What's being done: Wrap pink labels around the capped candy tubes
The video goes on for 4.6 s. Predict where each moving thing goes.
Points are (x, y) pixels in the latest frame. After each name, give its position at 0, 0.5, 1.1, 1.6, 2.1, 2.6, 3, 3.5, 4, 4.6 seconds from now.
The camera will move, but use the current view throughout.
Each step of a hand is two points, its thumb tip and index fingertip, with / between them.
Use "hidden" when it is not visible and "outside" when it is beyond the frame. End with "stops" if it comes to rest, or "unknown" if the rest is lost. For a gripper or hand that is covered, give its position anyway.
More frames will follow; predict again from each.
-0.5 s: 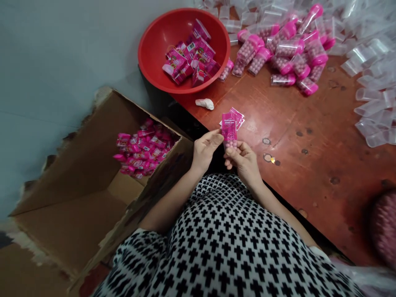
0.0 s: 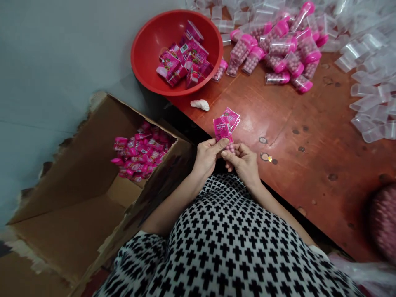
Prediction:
pink-capped candy tube: (228, 144) (233, 139) (230, 136) (230, 141) (231, 139) (228, 139) (182, 130) hidden hidden hidden
pink label sleeve: (222, 130) (230, 126) (227, 125) (224, 126) (225, 125) (227, 136) (184, 130) hidden hidden hidden
pink-capped candy tube: (277, 78) (277, 78) (277, 78) (277, 78) (277, 78) (277, 78) (277, 78) (277, 78) (277, 78) (286, 64)
pink label sleeve: hidden hidden hidden hidden hidden hidden (227, 122) (229, 121) (239, 112) (236, 123)
right hand: (222, 152)/(228, 151) (229, 147)/(232, 146) (226, 144)/(231, 143) (230, 147)/(231, 147) (230, 147)/(233, 146) (229, 149)/(238, 144) (223, 148)/(232, 144) (236, 140)/(240, 145) (240, 115)/(247, 108) (263, 72)/(275, 68)

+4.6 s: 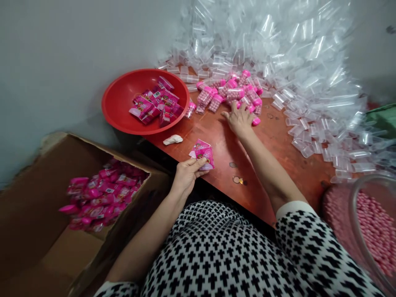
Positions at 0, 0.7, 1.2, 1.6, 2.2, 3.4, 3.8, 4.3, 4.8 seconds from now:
pink-capped candy tube: (238, 108) (228, 160) (209, 170) (208, 170) (211, 170) hidden hidden hidden hidden
pink label sleeve: (204, 158) (193, 155) (193, 155) (197, 154) (207, 156) hidden hidden hidden hidden
pink label sleeve: hidden hidden hidden hidden hidden (199, 152) (202, 151) (209, 149) (205, 155)
left hand: (208, 158)/(205, 162) (191, 151)/(194, 152) (192, 150)/(197, 153) (200, 149)/(204, 157) (214, 162)/(211, 169) (196, 157)/(191, 149) (200, 150)/(203, 149) (204, 152)/(204, 146) (211, 156)/(207, 159)
right hand: (224, 112)/(233, 109) (223, 164)/(228, 160) (206, 174)/(211, 170) (204, 174)/(208, 174) (206, 176)/(210, 177) (206, 168)/(211, 172) (208, 158)/(214, 162) (207, 148)/(213, 141) (246, 121)/(238, 118)

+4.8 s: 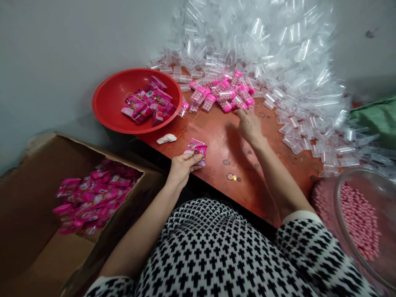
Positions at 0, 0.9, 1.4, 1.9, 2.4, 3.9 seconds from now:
pink-capped candy tube: (247, 113) (222, 149) (200, 165) (202, 163) (203, 164) (199, 165)
pink label sleeve: (198, 153) (183, 148) (188, 147) (195, 146) (199, 149) (194, 159)
left hand: (204, 154)/(201, 157) (182, 146)/(185, 148) (189, 145)/(193, 154) (202, 152)/(199, 160) (206, 157)/(206, 166) (205, 169)/(207, 174)
right hand: (238, 120)/(231, 117) (224, 150)/(221, 151) (201, 165)/(202, 165) (204, 163)/(203, 163) (207, 162)/(208, 163) (204, 166)/(209, 165)

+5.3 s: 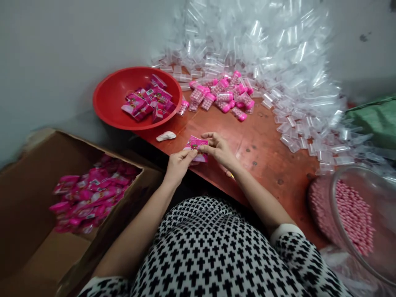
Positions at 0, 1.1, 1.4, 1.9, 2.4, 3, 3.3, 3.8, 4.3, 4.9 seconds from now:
pink-capped candy tube: (239, 114) (230, 128) (204, 158) (196, 160) (198, 158) (197, 158) (198, 159) (183, 160) hidden hidden
pink label sleeve: (198, 148) (187, 151) (184, 150) (186, 146) (189, 141) (193, 143) (194, 145) (180, 153) hidden hidden
left hand: (198, 150)/(197, 150) (183, 149)/(184, 150) (181, 146)/(183, 149) (187, 144)/(192, 151) (193, 146)/(194, 148) (199, 150)/(198, 158) (201, 153)/(200, 158) (188, 162)/(191, 164) (169, 138)/(166, 133) (195, 150)/(197, 147)
right hand: (198, 148)/(202, 139) (230, 132)/(232, 129) (204, 159)/(210, 157) (195, 162)/(201, 162) (197, 161)/(202, 161) (196, 162)/(202, 163) (198, 163)/(203, 160) (195, 163)/(201, 157) (199, 158)/(202, 164) (203, 155)/(207, 161)

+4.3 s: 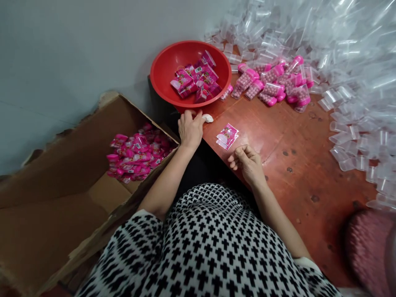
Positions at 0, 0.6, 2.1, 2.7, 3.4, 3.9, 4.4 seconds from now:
pink-capped candy tube: hidden hidden hidden hidden hidden (312, 94) (296, 108)
pink label sleeve: (227, 135) (229, 136) (237, 135) (239, 130) (225, 131) (225, 131) (220, 132)
left hand: (207, 120)/(205, 115) (229, 138)/(231, 135) (240, 144)/(232, 145) (231, 137)/(227, 141) (222, 138)/(216, 143) (220, 138)/(215, 142) (218, 130)/(218, 133)
right hand: (236, 148)/(236, 154) (241, 146)/(241, 152) (290, 66)/(302, 57) (265, 118)/(267, 105) (289, 84)/(288, 84) (302, 94)/(311, 95) (294, 110)/(287, 118)

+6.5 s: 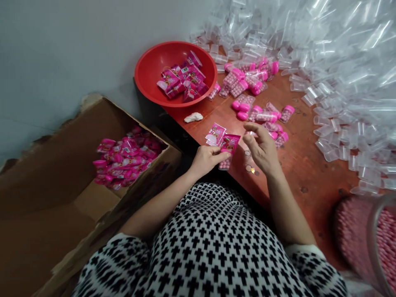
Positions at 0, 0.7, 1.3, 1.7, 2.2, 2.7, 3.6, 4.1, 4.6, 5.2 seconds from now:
pink-capped candy tube: (251, 132) (251, 132) (251, 132) (251, 132) (251, 132) (251, 132) (230, 150) (226, 149) stops
pink label sleeve: hidden hidden hidden (215, 135) (216, 135) (219, 141) (212, 133) (218, 131) (226, 128) (227, 134)
right hand: (240, 138)/(240, 134) (226, 154)/(228, 152) (222, 147)/(229, 148) (222, 146)/(226, 152) (226, 142)/(229, 147) (217, 138)/(225, 131) (230, 149)/(232, 150) (225, 151)/(227, 151) (227, 149)/(229, 149) (230, 146)/(235, 146)

